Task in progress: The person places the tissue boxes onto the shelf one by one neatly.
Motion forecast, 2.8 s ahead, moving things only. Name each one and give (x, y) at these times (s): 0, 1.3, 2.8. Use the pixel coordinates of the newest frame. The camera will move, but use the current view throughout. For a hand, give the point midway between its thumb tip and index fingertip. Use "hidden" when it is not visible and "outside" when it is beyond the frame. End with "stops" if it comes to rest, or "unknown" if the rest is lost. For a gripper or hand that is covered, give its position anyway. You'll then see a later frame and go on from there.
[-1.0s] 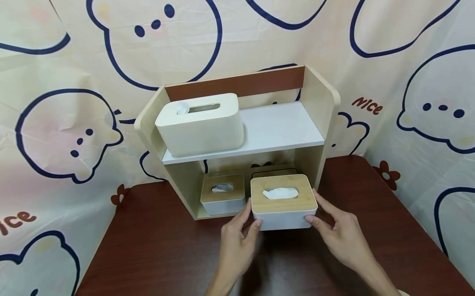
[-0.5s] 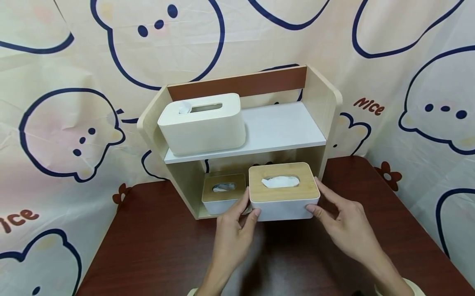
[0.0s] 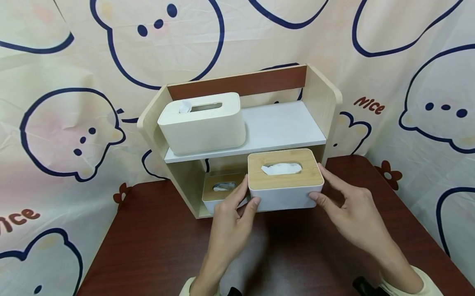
white tissue box with bamboo lid: (285, 178) (287, 131) (285, 115)
left hand: (250, 185) (248, 136) (252, 116)
right hand: (307, 178) (314, 127) (307, 108)

